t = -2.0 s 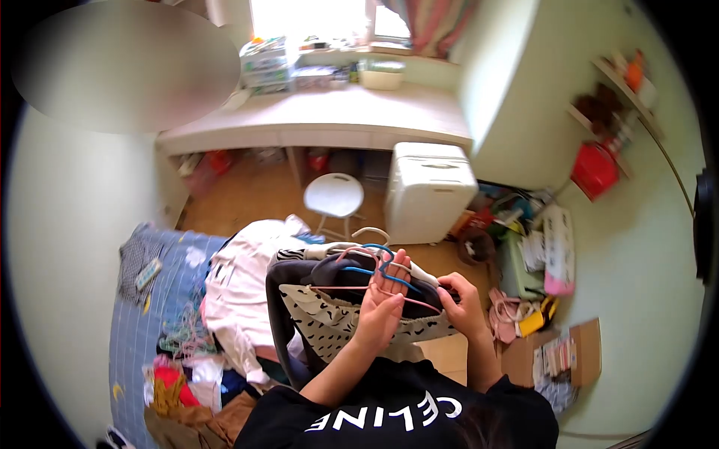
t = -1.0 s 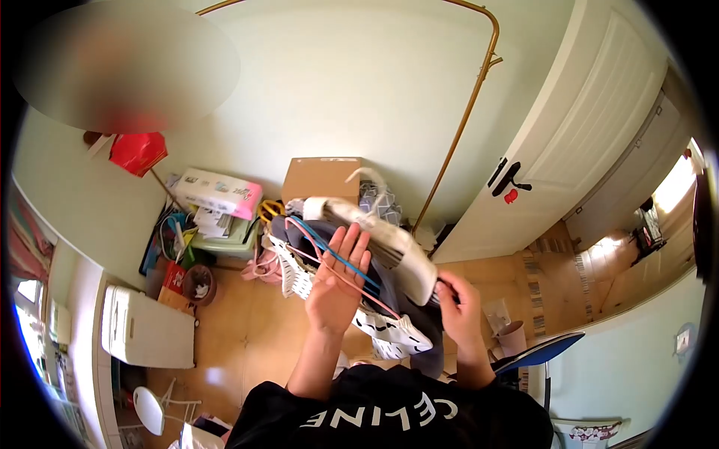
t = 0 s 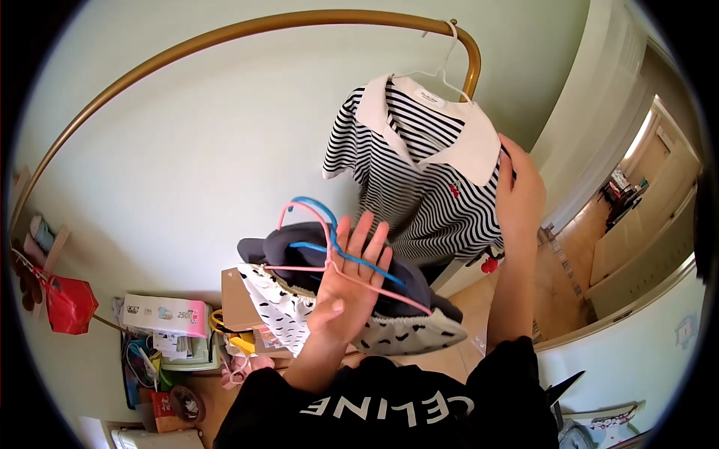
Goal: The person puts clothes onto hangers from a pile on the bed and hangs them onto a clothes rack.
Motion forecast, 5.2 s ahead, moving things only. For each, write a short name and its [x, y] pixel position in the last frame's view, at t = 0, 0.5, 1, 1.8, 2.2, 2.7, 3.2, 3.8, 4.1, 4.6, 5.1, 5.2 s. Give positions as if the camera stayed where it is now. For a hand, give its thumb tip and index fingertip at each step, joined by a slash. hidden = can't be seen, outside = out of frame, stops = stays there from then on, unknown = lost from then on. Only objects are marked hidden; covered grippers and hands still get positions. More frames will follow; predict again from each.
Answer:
dark grey fleece top on blue hanger: [337, 264] [353, 236] [370, 229] [404, 171] [445, 116] [445, 116] [445, 116] [445, 116] [445, 116] [445, 116] hidden hidden
white heart-print pants on pink hanger: [343, 320] [358, 299] [372, 278] [347, 284] [342, 283] [390, 267] [416, 202] [408, 200] [412, 219] stops
right hand: [507, 157]/[503, 139] [443, 261]/[443, 232] [438, 253]/[439, 229] [486, 121]/[493, 103] [462, 210]/[480, 174] [481, 263]/[474, 241] [530, 157]/[523, 133] [525, 191]/[533, 160] [512, 264]/[532, 245] outside unknown

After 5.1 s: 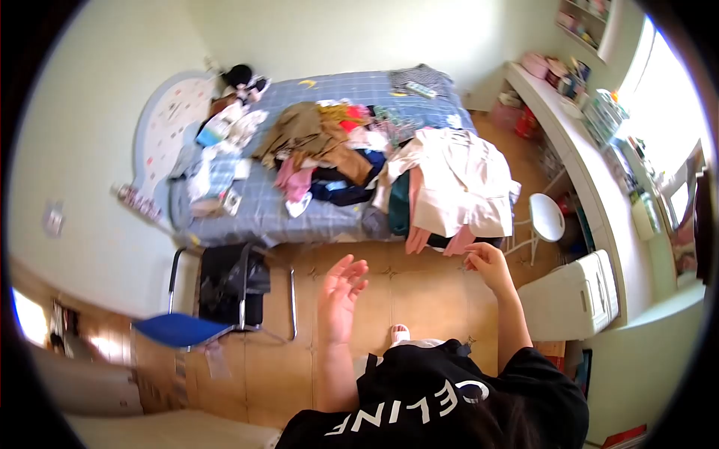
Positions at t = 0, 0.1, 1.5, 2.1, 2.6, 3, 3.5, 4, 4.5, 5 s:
cream blazer on light blue hanger: [455, 182] [455, 182] [450, 185] [458, 177] [453, 178] [458, 178] [450, 182] [451, 176] [448, 169] [471, 200]
pink pants on purple hanger: [433, 233] [433, 233] [433, 233] [433, 233] [424, 199] [432, 194] [435, 207] [420, 197] [414, 178] [372, 198]
green track jacket on blue hanger: [400, 204] [400, 204] [400, 204] [400, 204] [400, 204] [400, 204] [437, 178] [455, 171] [459, 153] [446, 175]
left hand: [345, 282]/[350, 258] [386, 244]/[393, 227] [460, 138]/[463, 140] [467, 125]/[465, 127] [462, 128]/[467, 129] [454, 118]/[453, 121] [458, 127]/[457, 127] [463, 120]/[458, 121] [470, 114]/[467, 114] [459, 148]/[454, 144]
right hand: [471, 256]/[464, 250] [482, 241]/[476, 236] [473, 137]/[475, 134] [478, 129]/[476, 126] [452, 129]/[452, 129] [471, 116]/[469, 115] [454, 132]/[454, 130] [472, 125]/[472, 121] [490, 124]/[487, 122] [501, 164]/[494, 160]

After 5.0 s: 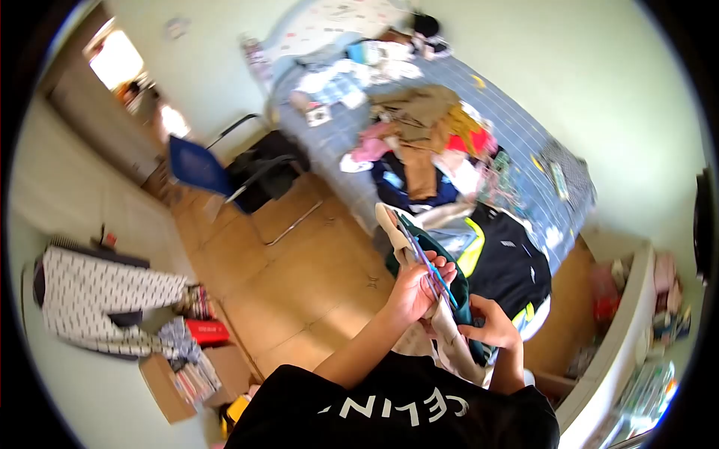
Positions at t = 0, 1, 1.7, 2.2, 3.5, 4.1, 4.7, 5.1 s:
cream blazer on light blue hanger: [433, 314] [149, 312] [96, 334] [85, 339] [82, 347] stops
pink pants on purple hanger: [393, 218] [97, 324] [68, 359] [70, 357] [67, 360] [66, 359] [45, 322] [53, 317]
green track jacket on blue hanger: [438, 269] [113, 292] [64, 314] [49, 318] hidden hidden hidden hidden
left hand: [428, 264]/[432, 255] [113, 303]/[107, 295] [68, 335]/[67, 330] [60, 339]/[60, 336] [59, 340]/[58, 339] [58, 340]/[57, 335] [60, 346]/[58, 340] [63, 348]/[62, 341]
right hand: [458, 329]/[463, 316] [146, 279]/[147, 272] [77, 296]/[71, 293] [58, 289]/[54, 288] [68, 313]/[67, 314] [70, 316]/[69, 319] [33, 280]/[30, 283] [39, 270]/[36, 272]

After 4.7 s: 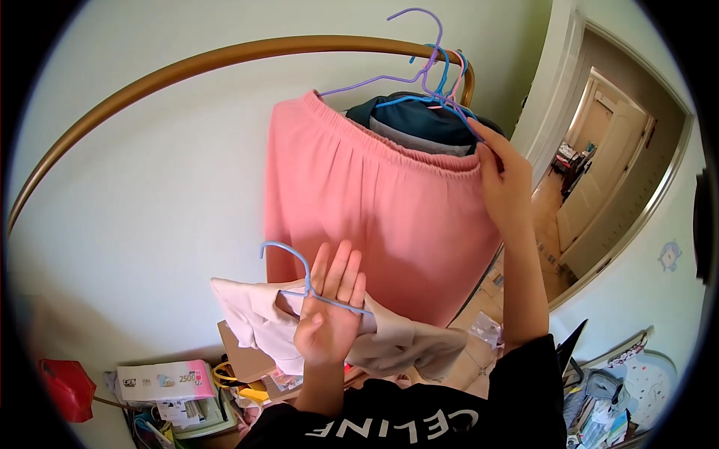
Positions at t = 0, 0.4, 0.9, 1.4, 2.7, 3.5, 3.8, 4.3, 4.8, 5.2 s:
cream blazer on light blue hanger: [337, 326] [331, 327] [338, 325] [350, 315] [390, 210] stops
pink pants on purple hanger: [376, 208] [386, 219] [404, 213] stops
left hand: [320, 314]/[326, 246] [316, 310]/[324, 250] [324, 308]/[335, 249] [352, 298]/[363, 235] [294, 343]/[280, 294] outside unknown
right hand: [487, 146]/[475, 123] [487, 152]/[478, 135] [460, 252]/[464, 218] [450, 314]/[441, 294] [448, 254]/[443, 241] [273, 441]/[265, 448] outside unknown

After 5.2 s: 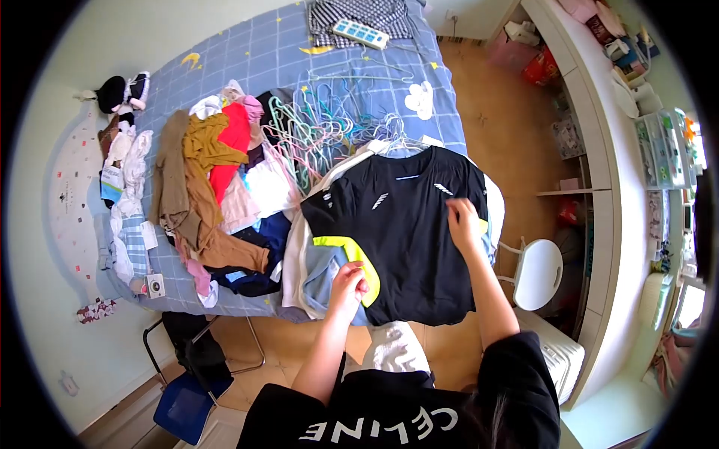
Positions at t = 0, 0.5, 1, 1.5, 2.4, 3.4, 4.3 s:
black and neon T-shirt on hanger: [404, 236] [403, 235] [400, 247] [390, 259] [391, 268] [406, 299] [321, 448]
grey-blue blazer on white hanger: [324, 275] [324, 275] [389, 190] [384, 210] [365, 222] [334, 279] [315, 423]
white shirt on light blue hanger: [343, 171] [343, 171] [343, 171] [343, 171] [395, 194] [379, 234] outside
left hand: [362, 272]/[362, 264] [399, 194]/[400, 187] [428, 184]/[423, 178] [420, 175]/[411, 167] [411, 189]/[414, 185] [386, 271]/[386, 262] outside
right hand: [452, 208]/[450, 204] [420, 139]/[421, 137] [423, 151]/[422, 147] [429, 169]/[428, 168] [433, 187]/[427, 183] [407, 270]/[405, 263] outside

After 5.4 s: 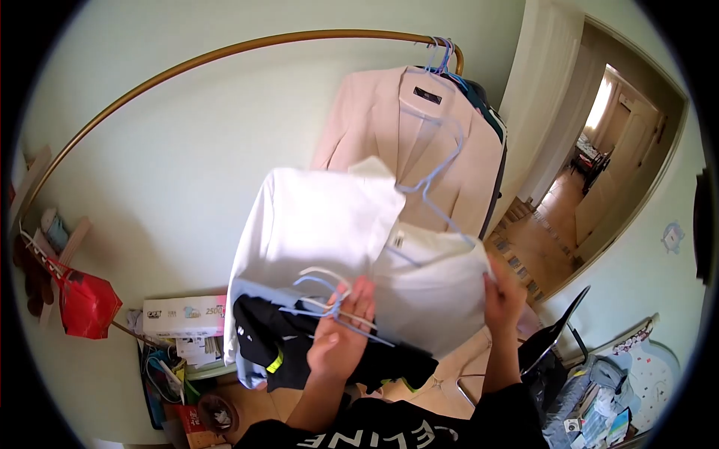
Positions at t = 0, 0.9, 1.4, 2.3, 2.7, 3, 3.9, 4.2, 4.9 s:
black and neon T-shirt on hanger: [326, 348] [339, 237] [353, 221] [356, 218] [351, 222] [347, 225] [369, 203] [388, 128] [397, 163]
grey-blue blazer on white hanger: [292, 301] [325, 174] [344, 163] [357, 152] [387, 127] [391, 141] [397, 113] stops
white shirt on light blue hanger: [359, 258] [398, 148] [394, 121] stops
left hand: [335, 336]/[347, 280] [333, 185]/[350, 164] [350, 165]/[361, 143] [356, 169]/[369, 146] unknown
right hand: [486, 278]/[491, 257] [478, 122]/[481, 105] [413, 202]/[407, 193] [428, 173]/[430, 175] [464, 101]/[466, 106] [462, 117]/[467, 117] [433, 187]/[422, 165] [470, 108]/[466, 89] [475, 211]/[484, 198]

